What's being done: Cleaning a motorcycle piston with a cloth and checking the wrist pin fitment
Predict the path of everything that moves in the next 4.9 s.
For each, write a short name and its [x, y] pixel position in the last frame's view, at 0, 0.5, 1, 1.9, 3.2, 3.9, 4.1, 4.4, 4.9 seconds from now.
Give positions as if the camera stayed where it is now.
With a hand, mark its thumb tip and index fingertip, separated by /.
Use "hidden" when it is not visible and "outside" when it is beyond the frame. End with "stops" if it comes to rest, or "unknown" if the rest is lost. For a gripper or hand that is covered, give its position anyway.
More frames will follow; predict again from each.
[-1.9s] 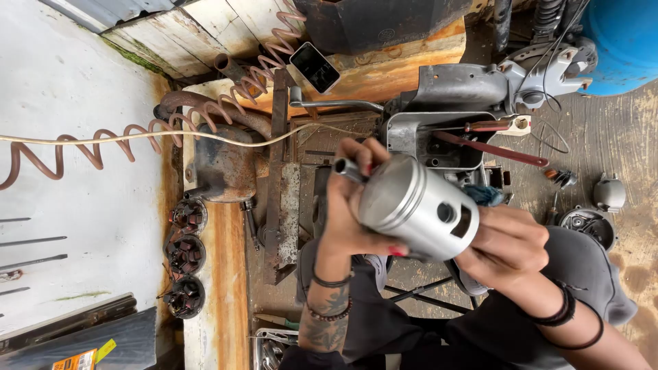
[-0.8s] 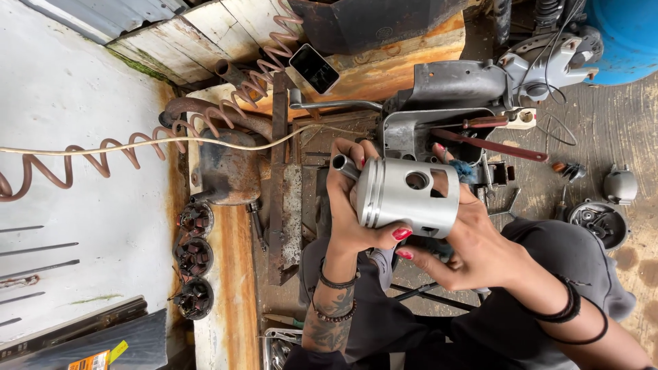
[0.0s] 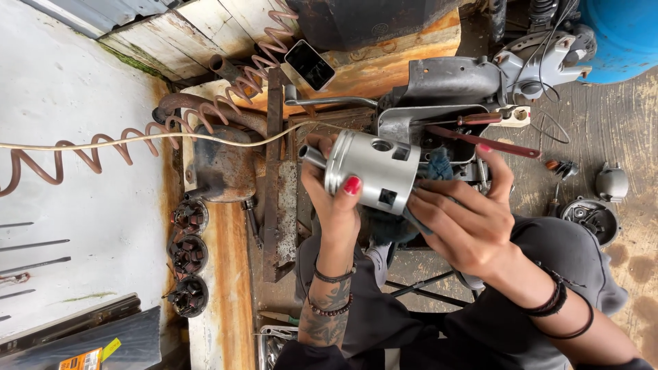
silver motorcycle piston: [372, 172] [347, 172] [371, 166] [379, 178] [396, 190] [389, 188] [384, 186] [343, 195] [357, 206]
hollow steel wrist pin: [314, 157] hidden hidden [323, 154] [353, 151] [342, 150] [335, 150] [303, 148] [317, 156]
dirty teal cloth: [416, 200] [462, 202] [471, 169] [433, 149] [446, 192] [443, 194] [436, 196] [461, 197] [429, 226]
left hand: [351, 183]/[336, 152] [302, 166]/[336, 139] [324, 154]/[364, 130] [375, 185]/[348, 160] [371, 185]/[367, 138] [367, 183]/[366, 140] [358, 179]/[353, 138] [294, 185]/[320, 137] [309, 194]/[337, 149]
right hand: [421, 210]/[411, 203] [490, 171]/[501, 172] [497, 171]/[512, 171] [393, 223]/[411, 191] [423, 229]/[427, 225] [420, 231]/[417, 221] [429, 234]/[405, 219] [509, 205]/[535, 177] [447, 256]/[455, 237]

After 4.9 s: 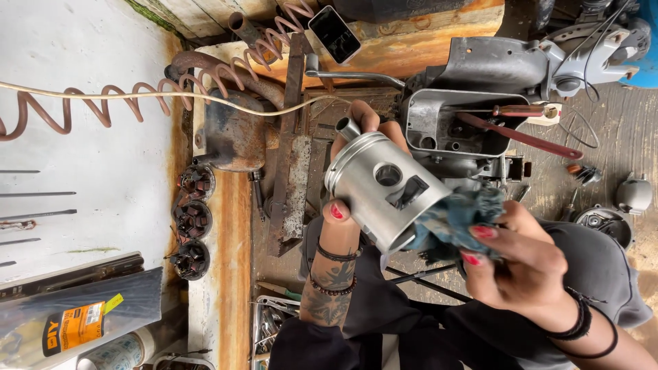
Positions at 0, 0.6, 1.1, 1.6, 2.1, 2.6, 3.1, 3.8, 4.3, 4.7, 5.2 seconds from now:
silver motorcycle piston: [387, 190] [402, 228] [405, 215] [400, 157] [442, 198] [408, 167] [386, 147] [403, 172] [422, 163] [425, 180] [380, 174]
hollow steel wrist pin: [349, 131] [367, 153] [367, 145] [375, 147] [382, 149] [352, 129] [336, 120] [356, 134] [378, 124] [380, 132] [337, 124]
dirty teal cloth: [458, 219] [545, 260] [536, 252] [520, 201] [515, 160] [463, 200] [434, 187] [398, 219] [433, 205] [458, 211] [464, 222]
left hand: [337, 171]/[371, 125] [345, 239]/[390, 178] [350, 225]/[388, 159] [345, 136]/[393, 115] [420, 218]/[401, 146] [377, 156]/[372, 126] [362, 140]/[362, 112] [394, 162]/[375, 150] [405, 156]/[391, 118] [408, 166]/[400, 115] [356, 177]/[361, 115]
right hand: [473, 253]/[485, 233] [538, 282]/[551, 312] [512, 269]/[508, 257] [530, 249]/[591, 230] [482, 209]/[524, 168] [468, 181]/[460, 156] [413, 205]/[424, 176] [437, 196]/[420, 184] [440, 193]/[462, 181] [454, 215]/[460, 204] [476, 256]/[485, 248]

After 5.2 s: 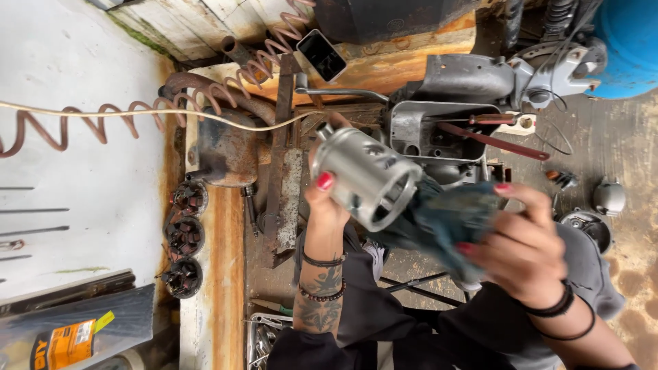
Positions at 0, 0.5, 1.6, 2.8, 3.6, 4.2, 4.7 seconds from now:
silver motorcycle piston: [367, 179] [380, 180] [418, 186] [398, 187] [402, 195] [318, 180] [340, 191]
hollow steel wrist pin: [326, 134] [333, 136] [377, 141] [345, 149] [339, 198] [280, 142] [287, 155]
dirty teal cloth: [447, 221] [440, 218] [432, 227] [437, 204] [444, 219] [429, 214] [426, 239]
left hand: [345, 182]/[347, 125] [333, 182]/[356, 139] [392, 171]/[389, 147] [373, 185]/[366, 151] [402, 216]/[350, 180] [283, 180]/[304, 134] [306, 195]/[310, 151]
right hand: [460, 251]/[468, 244] [444, 260]/[457, 198] [421, 226]/[435, 221] [427, 241]/[428, 229] [421, 238]/[450, 192] [475, 233]/[497, 211] [438, 272]/[470, 238]

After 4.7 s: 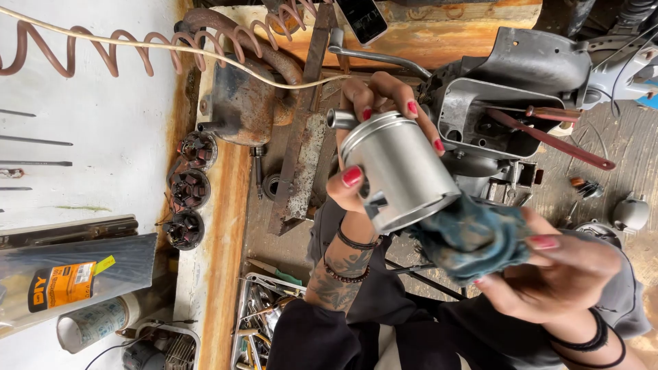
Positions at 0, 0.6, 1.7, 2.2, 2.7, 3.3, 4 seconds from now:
silver motorcycle piston: [399, 172] [453, 174] [447, 174] [420, 153] [385, 136] [425, 141] [453, 162]
hollow steel wrist pin: [342, 119] [381, 145] [370, 150] [366, 113] [376, 103] [386, 92] [411, 106]
dirty teal cloth: [471, 236] [424, 229] [445, 223] [487, 206] [521, 193] [541, 181] [495, 141]
left hand: [359, 169]/[370, 119] [435, 178]/[403, 136] [421, 164]/[393, 135] [367, 127]/[400, 102] [363, 117]/[406, 94] [375, 118]/[422, 90] [435, 134]/[436, 112]
right hand: [478, 274]/[525, 244] [457, 212]/[493, 201] [455, 218]/[482, 192] [538, 221]/[562, 219] [608, 198]/[611, 192] [621, 212]/[625, 193] [477, 176]/[490, 133]

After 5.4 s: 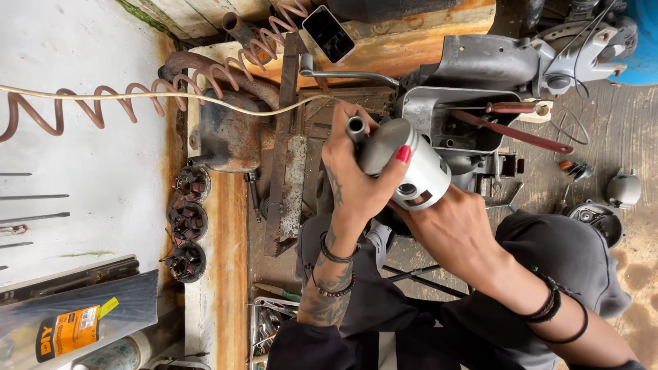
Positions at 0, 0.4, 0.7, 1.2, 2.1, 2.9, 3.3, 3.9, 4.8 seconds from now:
silver motorcycle piston: [407, 164] [402, 166] [378, 165] [403, 171] [375, 167] [367, 184] [345, 184] [346, 190] [363, 155]
hollow steel wrist pin: [357, 131] [343, 133] [320, 131] [349, 131] [320, 130] [301, 155] [292, 150] [280, 168] [313, 164]
dirty teal cloth: [396, 219] [400, 223] [404, 206] [403, 233] [414, 215] [417, 229] [410, 222] [407, 239] [448, 210]
left hand: [403, 150]/[367, 131] [382, 144]/[361, 131] [334, 152]/[336, 130] [377, 140]/[362, 131] [329, 157]/[339, 128] [318, 183]/[319, 147] [283, 184]/[314, 145] [290, 204]/[300, 160] [311, 147]/[357, 120]
right hand: [413, 198]/[422, 207] [420, 198]/[425, 215] [416, 212]/[399, 199] [402, 222]/[419, 219] [413, 238]/[415, 222] [407, 252]/[410, 239] [419, 227]/[425, 219] [402, 258]/[405, 258] [467, 236]/[489, 243]

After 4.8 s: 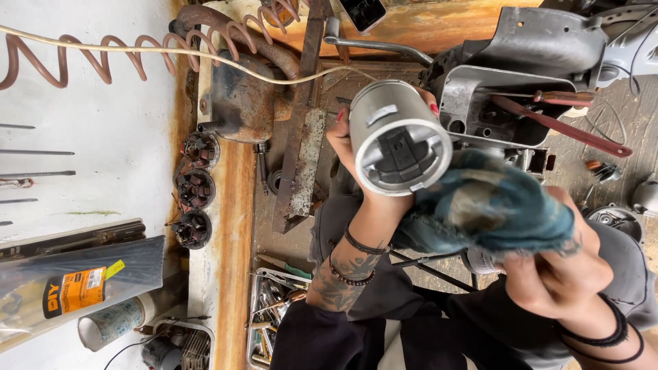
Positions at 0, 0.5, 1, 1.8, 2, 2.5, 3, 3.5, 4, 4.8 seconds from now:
silver motorcycle piston: [399, 138] [452, 172] [480, 171] [478, 152] [498, 156] [455, 153] [430, 140] [461, 162] [511, 188] [476, 196]
hollow steel wrist pin: [352, 145] [373, 144] [401, 164] [398, 162] [425, 154] [374, 130] [376, 96] [439, 106] [467, 131] [463, 130]
dirty teal cloth: [488, 208] [443, 237] [474, 230] [498, 192] [515, 199] [492, 205] [540, 174] [499, 185] [546, 213] [525, 216]
left hand: [341, 124]/[397, 96] [395, 173]/[395, 136] [446, 192]/[407, 144] [476, 190]/[401, 148] [500, 194]/[428, 143] [415, 153]/[389, 122] [370, 123]/[409, 94] [413, 124]/[461, 119] [485, 181]/[485, 138] [480, 169]/[485, 144]
right hand: [510, 239]/[532, 248] [465, 200]/[475, 184] [484, 177]/[493, 169] [519, 161]/[505, 181] [578, 143]/[531, 180] [535, 187]/[518, 182] [561, 215]/[556, 227] [493, 213]/[494, 200] [606, 187]/[580, 178] [565, 199]/[533, 197]

